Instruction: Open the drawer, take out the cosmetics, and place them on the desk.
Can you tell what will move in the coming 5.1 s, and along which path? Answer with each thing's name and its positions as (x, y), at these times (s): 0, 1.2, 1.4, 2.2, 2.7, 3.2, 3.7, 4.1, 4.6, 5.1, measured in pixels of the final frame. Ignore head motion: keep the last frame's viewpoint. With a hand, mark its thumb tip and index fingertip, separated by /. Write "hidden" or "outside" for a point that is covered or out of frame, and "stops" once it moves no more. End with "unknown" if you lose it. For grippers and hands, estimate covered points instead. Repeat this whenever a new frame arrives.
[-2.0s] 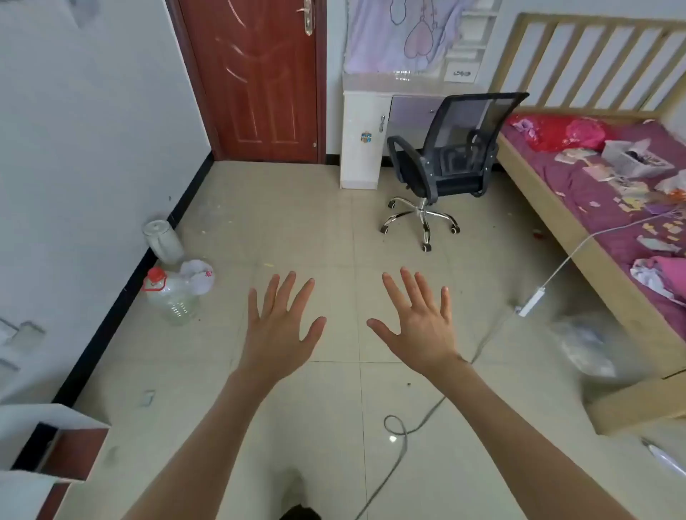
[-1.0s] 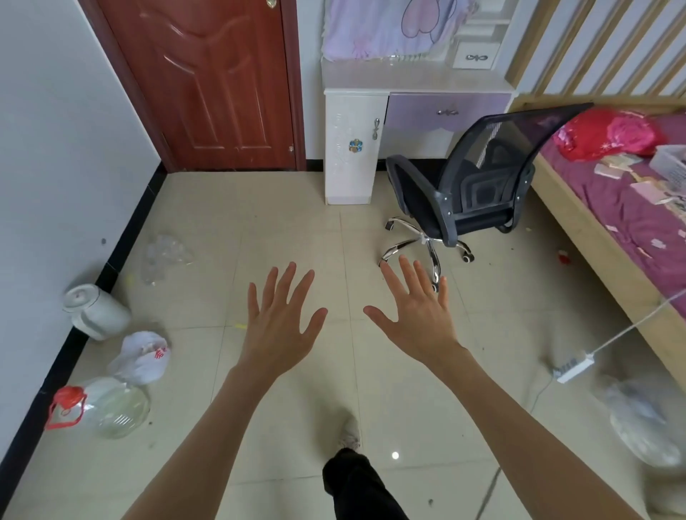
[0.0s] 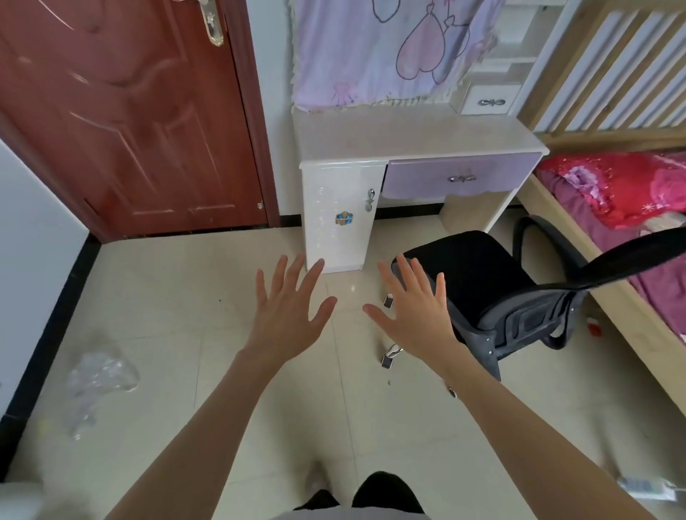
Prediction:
left hand: (330, 296)/(318, 256) (391, 142)/(393, 128) (396, 137)/(400, 126) (426, 151)/(431, 150) stops
right hand: (365, 301)/(382, 256) (413, 149)/(429, 133) (414, 144)/(430, 133) (457, 174)/(453, 174) (455, 181)/(454, 176) (461, 178)/(456, 177) (466, 190)/(462, 189) (470, 196)/(467, 196) (484, 189)/(463, 197) (463, 194)/(461, 196)

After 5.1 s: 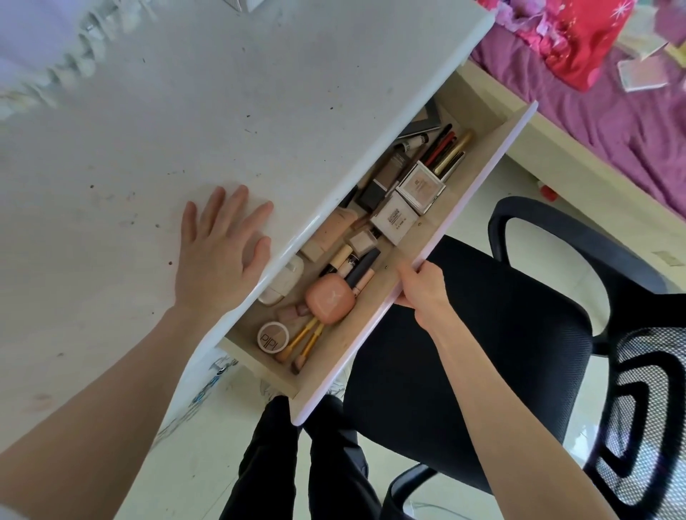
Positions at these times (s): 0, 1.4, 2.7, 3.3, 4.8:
lilac-fronted desk drawer: (383, 244) (384, 250) (387, 260) stops
cream oval bottle: (282, 280) (282, 280) (311, 298) (169, 205) (92, 114)
pink rounded compact: (329, 298) (329, 298) (335, 311) (304, 215) outside
left hand: (263, 237)/(263, 207) (263, 237)/(264, 207) (308, 307)/(299, 297) (159, 203)/(145, 206) outside
right hand: (399, 266)/(397, 271) (407, 280)/(405, 282) (340, 307)/(335, 291) (306, 205)/(313, 193) outside

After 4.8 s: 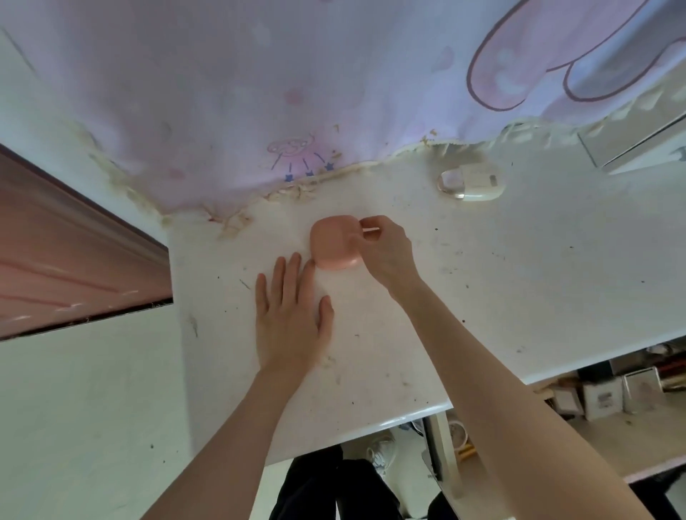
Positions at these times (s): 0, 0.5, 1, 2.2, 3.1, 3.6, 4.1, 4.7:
yellow brush with fluffy orange head: hidden hidden hidden (516, 430) (506, 379) (535, 249) (550, 233) (553, 224)
mauve lip tint tube: (512, 438) (512, 438) (512, 438) (499, 439) (515, 318) (539, 202) (545, 162) (544, 164)
bunch of navy and beige makeup tubes: (539, 407) (539, 407) (539, 407) (528, 416) (599, 356) (581, 231) (575, 174) (574, 172)
left hand: (320, 299)/(302, 268) (317, 303)/(303, 272) (496, 458)/(512, 445) (499, 434)/(486, 425) (536, 340)/(527, 331) (545, 225)/(542, 221) (549, 188)/(552, 170) (529, 266)/(534, 235)
right hand: (352, 234)/(358, 221) (383, 282)/(390, 253) (557, 437)/(556, 409) (538, 416)/(526, 400) (593, 334)/(583, 334) (577, 216)/(573, 214) (592, 167)/(590, 163) (576, 269)/(583, 244)

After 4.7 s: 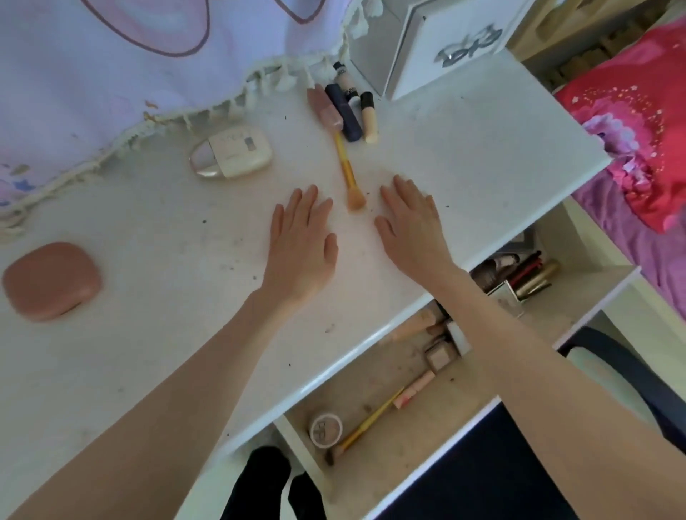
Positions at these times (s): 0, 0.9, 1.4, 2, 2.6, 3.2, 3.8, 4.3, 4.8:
small round white pot: (325, 430) hidden hidden (357, 431) (256, 312) (182, 291) (124, 248) (106, 248) (106, 248)
long yellow brush with brown tip: (366, 423) (366, 423) (364, 434) (388, 420) (335, 221) (309, 129) (316, 150) stops
light pink lip gloss tube: (414, 389) (402, 403) (389, 415) (401, 407) (364, 237) (312, 157) (298, 200) stops
left hand: (326, 229)/(324, 192) (336, 436)/(343, 425) (336, 441)/(340, 424) (356, 425)/(359, 401) (254, 307)/(246, 289) (174, 284)/(178, 270) (127, 263)/(113, 235) (238, 343)/(237, 302) (394, 408)/(415, 371)
right hand: (381, 215)/(385, 185) (404, 396)/(400, 377) (383, 416)/(395, 408) (410, 409)/(407, 419) (364, 249)/(357, 238) (327, 167)/(332, 137) (255, 249)/(270, 208) (294, 303)/(300, 261) (457, 366)/(456, 341)

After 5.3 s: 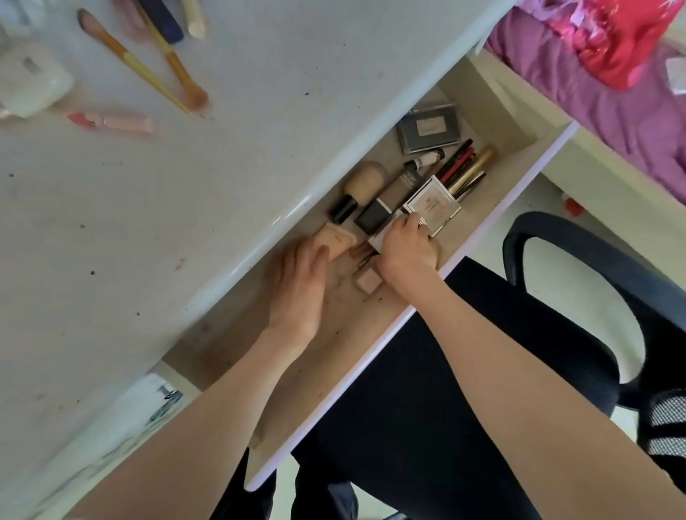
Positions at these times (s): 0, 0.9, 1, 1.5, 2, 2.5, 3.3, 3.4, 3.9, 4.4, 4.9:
peach squeeze tube: (332, 241) (326, 261) (306, 256) (76, 204) (62, 124) (63, 131) stops
white square compact: (388, 233) (387, 220) (366, 203) (156, 212) (122, 229) (10, 290) outside stops
silver-edged square compact: (432, 205) (432, 205) (432, 205) (432, 205) (432, 205) (432, 205) (432, 205) (432, 205) (437, 194) (432, 191) (416, 205)
small clear square eyeshadow case: (369, 279) (369, 279) (369, 279) (369, 279) (369, 279) (369, 279) (369, 279) (369, 279) (369, 279) (379, 275) (379, 266)
left hand: (313, 278)/(322, 239) (308, 296)/(312, 254) (283, 300)/(285, 251) (40, 255)/(37, 217) outside/(3, 145) outside (46, 432)/(61, 384) (117, 406)/(130, 363) (336, 310)/(345, 274) (381, 274)/(378, 233) (390, 253)/(372, 241)
right hand: (382, 250)/(405, 218) (352, 218)/(401, 187) (329, 199)/(376, 167) (107, 241)/(143, 171) (77, 261)/(104, 195) (6, 311)/outside (133, 343)/(138, 282) (192, 333)/(202, 275) (414, 238)/(428, 208) (421, 214)/(447, 164) (400, 224)/(431, 184)

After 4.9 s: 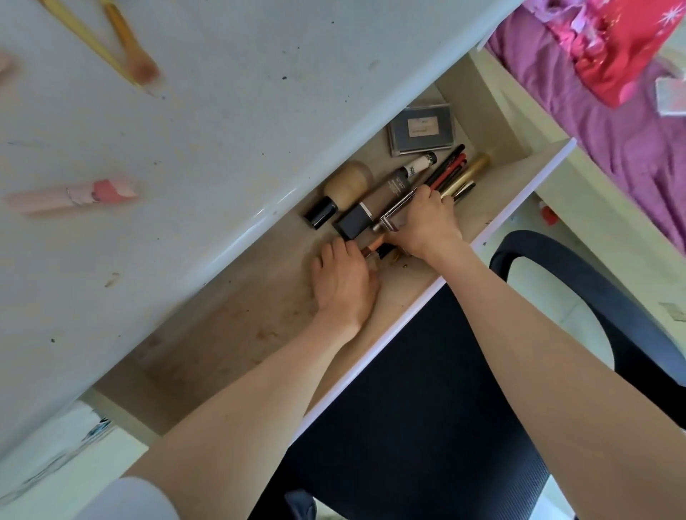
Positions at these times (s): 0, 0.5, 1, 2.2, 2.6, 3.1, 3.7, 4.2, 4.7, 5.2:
light pink lip gloss tube: (72, 196) (72, 196) (72, 196) (72, 196) (72, 196) (123, 96) (99, 76) stops
silver-edged square compact: (400, 210) (402, 207) (393, 204) (264, 130) (264, 125) (265, 126) (251, 132) (17, 256) (23, 239) (12, 234)
small clear square eyeshadow case: (357, 276) (358, 266) (299, 278) hidden (71, 197) (113, 100) (56, 143) outside outside outside
bunch of black and peach makeup pencils: (378, 246) (375, 247) (334, 240) outside outside stops
left hand: (370, 264)/(351, 248) (357, 268)/(343, 263) (313, 286)/(311, 292) outside (43, 209)/(49, 174) (66, 111)/(82, 49) (33, 146)/(7, 88) outside outside outside
right hand: (382, 232)/(419, 191) (380, 229)/(419, 190) (351, 194)/(415, 176) (175, 117)/(255, 70) (174, 114)/(256, 69) (181, 117)/(259, 68) (157, 127)/(235, 73) outside outside outside

